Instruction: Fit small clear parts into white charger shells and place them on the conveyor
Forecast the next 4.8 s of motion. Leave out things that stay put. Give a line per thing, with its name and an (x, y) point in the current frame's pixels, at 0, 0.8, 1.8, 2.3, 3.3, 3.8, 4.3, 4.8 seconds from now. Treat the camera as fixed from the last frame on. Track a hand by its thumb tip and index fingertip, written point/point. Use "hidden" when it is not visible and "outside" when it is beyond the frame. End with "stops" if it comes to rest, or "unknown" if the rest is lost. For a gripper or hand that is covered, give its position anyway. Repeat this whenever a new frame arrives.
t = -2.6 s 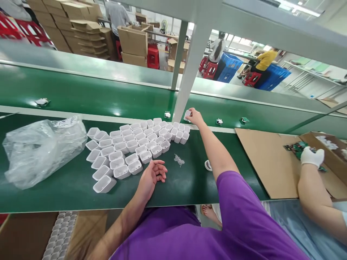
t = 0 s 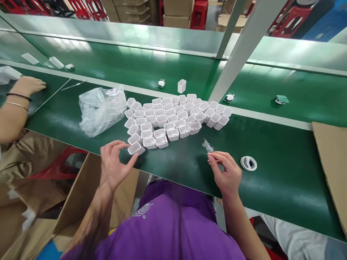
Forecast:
white charger shell: (136, 149) (196, 155) (195, 159) (197, 160) (194, 160) (191, 160) (194, 160) (202, 162)
small clear plastic part: (208, 154) (204, 157) (204, 157) (204, 157) (196, 156) hidden hidden hidden
left hand: (137, 152)/(132, 146) (197, 160)/(195, 149) (201, 169)/(193, 154) (202, 170)/(194, 154) (192, 157)/(194, 147) (191, 159)/(190, 150) (194, 162)/(190, 149) unknown
right hand: (211, 156)/(207, 155) (207, 158)/(203, 158) (206, 162)/(203, 159) (207, 161)/(204, 159) (197, 160)/(195, 156) (194, 161)/(193, 159) (201, 166)/(198, 158) (189, 167)/(197, 150)

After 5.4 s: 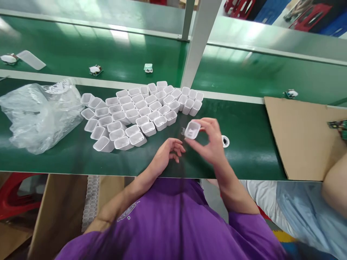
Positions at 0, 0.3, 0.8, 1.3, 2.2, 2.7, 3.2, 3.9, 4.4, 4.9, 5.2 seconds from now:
white charger shell: (192, 130) (219, 80) (204, 77) stops
white charger shell: (171, 117) (171, 117) (171, 117) (171, 117) (176, 147) (172, 150) (172, 151) (173, 146) (170, 146) (167, 147) (170, 145)
left hand: (173, 136)/(181, 145) (176, 139)/(181, 144) (180, 142)/(181, 145) (170, 133)/(172, 130) (183, 152)/(178, 136) (181, 157)/(176, 146) (180, 154)/(173, 141) (178, 144)/(175, 139) (175, 145)/(171, 142) (172, 146)/(169, 144) (173, 140)/(172, 140)
right hand: (188, 135)/(192, 120) (212, 88)/(217, 77) (210, 99)/(207, 96) (193, 135)/(192, 138) (189, 146)/(186, 147) (185, 149)/(182, 150) (184, 151)/(180, 150) (181, 144)/(179, 142) (176, 145)/(175, 142) (173, 146)/(171, 146) (210, 136)/(211, 127)

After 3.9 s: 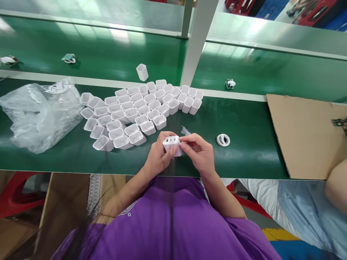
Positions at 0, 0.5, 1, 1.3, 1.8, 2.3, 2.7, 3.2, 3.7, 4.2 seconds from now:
white charger shell: (172, 145) (169, 145) (166, 146) (169, 145) (171, 145) (170, 147) (170, 147) (170, 151) (171, 152) (170, 149)
white plastic ring: (223, 140) (223, 140) (223, 140) (223, 140) (215, 144) (184, 143) (181, 142) (180, 148) stops
left hand: (177, 144)/(175, 138) (174, 144)/(171, 141) (172, 145)/(168, 143) (172, 139)/(171, 139) (172, 141)/(172, 138) (173, 144)/(173, 137) (174, 146)/(172, 139) (175, 151)/(173, 144) (176, 153)/(174, 145) (175, 149)/(173, 143)
right hand: (180, 143)/(178, 141) (175, 144)/(174, 142) (172, 145)/(170, 145) (210, 134)/(211, 126) (208, 140)/(215, 137) (183, 138)/(180, 134) (183, 139)/(177, 134) (182, 145)/(178, 142) stops

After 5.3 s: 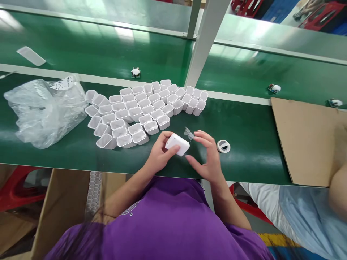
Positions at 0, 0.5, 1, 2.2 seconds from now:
left hand: (180, 145)/(176, 138) (172, 133)/(187, 146) (172, 136)/(180, 139) (177, 147)/(172, 136)
right hand: (188, 152)/(194, 138) (174, 149)/(179, 136) (176, 150)/(180, 137) (177, 150)/(181, 140)

